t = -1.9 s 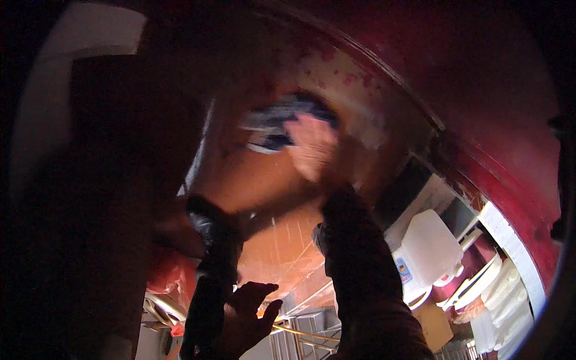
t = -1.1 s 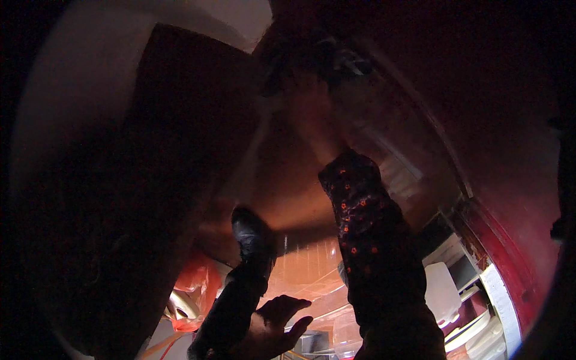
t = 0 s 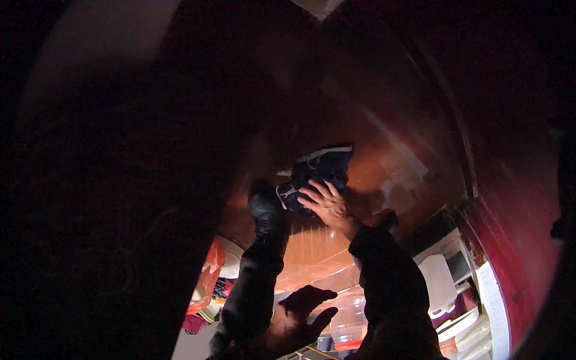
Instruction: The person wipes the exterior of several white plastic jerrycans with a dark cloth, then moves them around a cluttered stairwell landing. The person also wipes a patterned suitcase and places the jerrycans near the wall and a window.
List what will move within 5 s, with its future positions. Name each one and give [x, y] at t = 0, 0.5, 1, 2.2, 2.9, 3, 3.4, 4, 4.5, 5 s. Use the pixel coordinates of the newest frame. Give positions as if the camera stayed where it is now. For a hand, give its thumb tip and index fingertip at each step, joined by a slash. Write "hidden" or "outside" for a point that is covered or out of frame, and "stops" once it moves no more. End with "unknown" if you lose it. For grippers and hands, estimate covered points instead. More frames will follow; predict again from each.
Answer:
dark cloth: [317, 175] [391, 111] [298, 177] [321, 184] [448, 191] [445, 190] [454, 195] [393, 228] [416, 179] [446, 190]
left hand: [334, 312]/[335, 294] [333, 312]/[332, 297] [334, 311]/[334, 300] [346, 311]/[346, 302] [340, 302]/[337, 295] [343, 301]/[338, 296] [355, 302]/[356, 297] [351, 303]/[350, 299] [357, 300]/[356, 298] [359, 297]/[356, 296]
right hand: [308, 201]/[294, 191] [374, 130]/[382, 112] [301, 204]/[293, 190] [318, 197]/[311, 185] [431, 195]/[438, 190] [439, 197]/[444, 193] [445, 212]/[447, 205] [397, 237]/[398, 230] [406, 200]/[411, 194] [436, 193]/[442, 186]

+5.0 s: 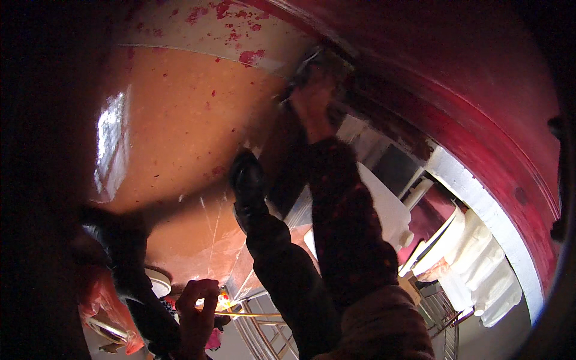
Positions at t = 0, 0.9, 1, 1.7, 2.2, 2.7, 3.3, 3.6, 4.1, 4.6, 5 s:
dark cloth: [315, 74] [351, 64] [401, 83] outside [274, 15] outside hidden outside outside [160, 11] [162, 72]
left hand: [215, 292]/[216, 289] [207, 294]/[209, 291] [208, 294]/[210, 291] [207, 298]/[209, 292] [184, 302]/[182, 295] [157, 313]/[159, 304] [152, 310]/[149, 301] [157, 308]/[151, 299] [151, 308]/[150, 298] [163, 313]/[167, 306] [172, 308]/[171, 301]
right hand: [301, 85]/[305, 72] [369, 74]/[374, 72] [429, 99]/[423, 87] outside [283, 21]/[310, 17] outside unknown

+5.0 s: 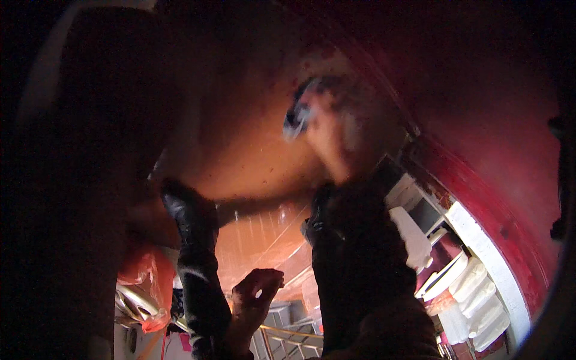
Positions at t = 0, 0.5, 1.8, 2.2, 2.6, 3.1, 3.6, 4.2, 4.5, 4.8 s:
dark cloth: [308, 106] [252, 235] [278, 211] [309, 179] [255, 251] [322, 266] [363, 297] outside hidden outside
left hand: [278, 281]/[279, 276] [283, 282]/[284, 274] [284, 290]/[286, 284] [294, 287]/[296, 281] [299, 269]/[298, 266] outside/[181, 356] unknown
right hand: [306, 116]/[303, 99] [251, 219]/[242, 207] [283, 205]/[282, 201] [301, 195]/[299, 185] [267, 260]/[259, 250] [331, 269]/[331, 255] [382, 297]/[379, 274] outside unknown

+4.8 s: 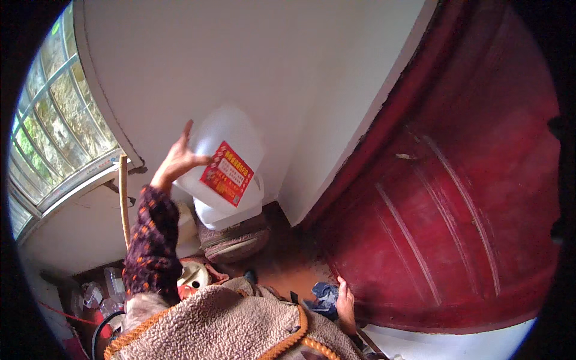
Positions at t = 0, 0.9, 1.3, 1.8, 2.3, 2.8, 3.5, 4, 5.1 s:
dark cloth: [324, 300] [362, 264] [357, 100] [306, 203] [372, 235] [358, 294] [368, 297] hidden hidden
white jerrycan with red label: [222, 162] [279, 241] [191, 208] [203, 209] [302, 246] [301, 294] [336, 283] [334, 281] hidden
small drink carton with straw: hidden [209, 160] [209, 160] [209, 160] [209, 160] [209, 160] [204, 152] [208, 226] [385, 287]
left hand: [210, 162]/[191, 125] [235, 265]/[248, 199] [155, 243]/[141, 186] [158, 239]/[149, 180] [227, 249]/[277, 192] [245, 258]/[260, 223] [212, 159]/[203, 155] [197, 247]/[232, 234] [364, 296]/[392, 283]
right hand: [343, 284]/[339, 279] [375, 245]/[372, 234] [368, 86]/[385, 72] [308, 179]/[307, 174] [399, 239]/[371, 224] [360, 313]/[361, 308] [359, 291]/[363, 294] [353, 286]/[357, 288] [374, 257]/[379, 255]

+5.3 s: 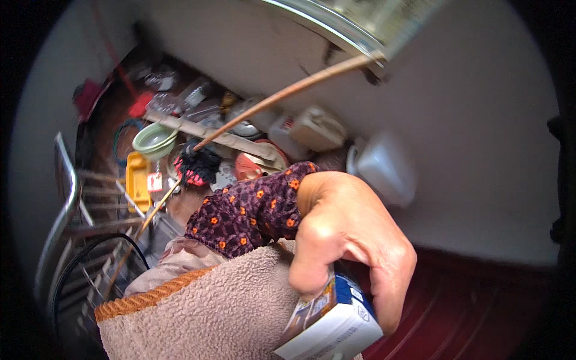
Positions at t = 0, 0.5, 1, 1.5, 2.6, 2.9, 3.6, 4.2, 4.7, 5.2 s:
dark cloth: hidden hidden hidden hidden [266, 122] [282, 137] hidden hidden [286, 197] [302, 182]
white jerrycan with red label: hidden hidden hidden [268, 141] [251, 133] [259, 143] [273, 231] [249, 216] [271, 177] [282, 163]
small drink carton with straw: [331, 322] [389, 185] [221, 88] [108, 101] [85, 125] [129, 54] outside outside stops
left hand: [301, 299]/[330, 320] [356, 191]/[386, 183] [211, 94]/[224, 81] [93, 104]/[117, 89] [79, 132]/[71, 128] [128, 64]/[126, 57] outside outside [239, 44]/[244, 40] [294, 140]/[307, 131]
right hand: [327, 290]/[332, 293] [333, 216]/[337, 213] [308, 158]/[311, 156] [281, 140]/[287, 136] [254, 133]/[263, 132] [269, 148]/[279, 148] [259, 247]/[271, 248] [241, 233]/[249, 241] [263, 191]/[272, 198] [283, 185]/[290, 189]

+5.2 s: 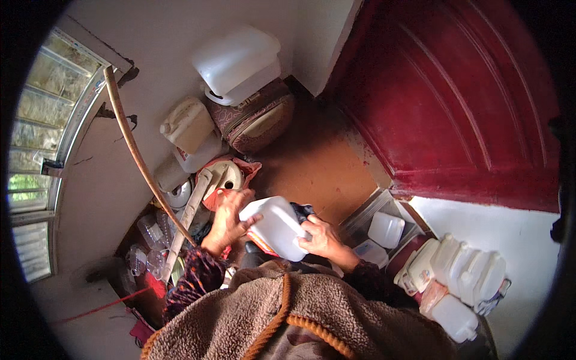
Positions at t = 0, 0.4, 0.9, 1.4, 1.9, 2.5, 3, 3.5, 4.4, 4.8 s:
dark cloth: [304, 213] [361, 191] [371, 189] [353, 166] [351, 222] [348, 266] [349, 264] [352, 265] [377, 267] [337, 178]
white jerrycan with red label: [275, 228] [332, 191] [337, 173] [320, 147] [336, 211] [348, 251] [348, 252] [357, 251] [367, 224] [367, 224]
white jerrycan with orange label: [236, 57] [236, 57] [237, 57] [232, 57] [210, 54] [357, 199] [370, 233] [373, 227] [370, 219] [370, 219]
left hand: [257, 218]/[250, 193] [204, 119]/[215, 126] [203, 72]/[211, 81] [285, 54]/[278, 40] [225, 19]/[227, 2] [349, 194]/[350, 181] [358, 236]/[362, 229] [360, 238]/[370, 229] [259, 139]/[258, 134] [228, 84]/[216, 73]
right hand: [300, 238]/[306, 231] [349, 210]/[356, 205] [358, 201]/[363, 197] [335, 178]/[342, 174] [331, 227]/[339, 230] [342, 257]/[341, 263] [341, 254]/[341, 260] [343, 258]/[345, 264] [382, 266]/[388, 264] [344, 189]/[348, 181]

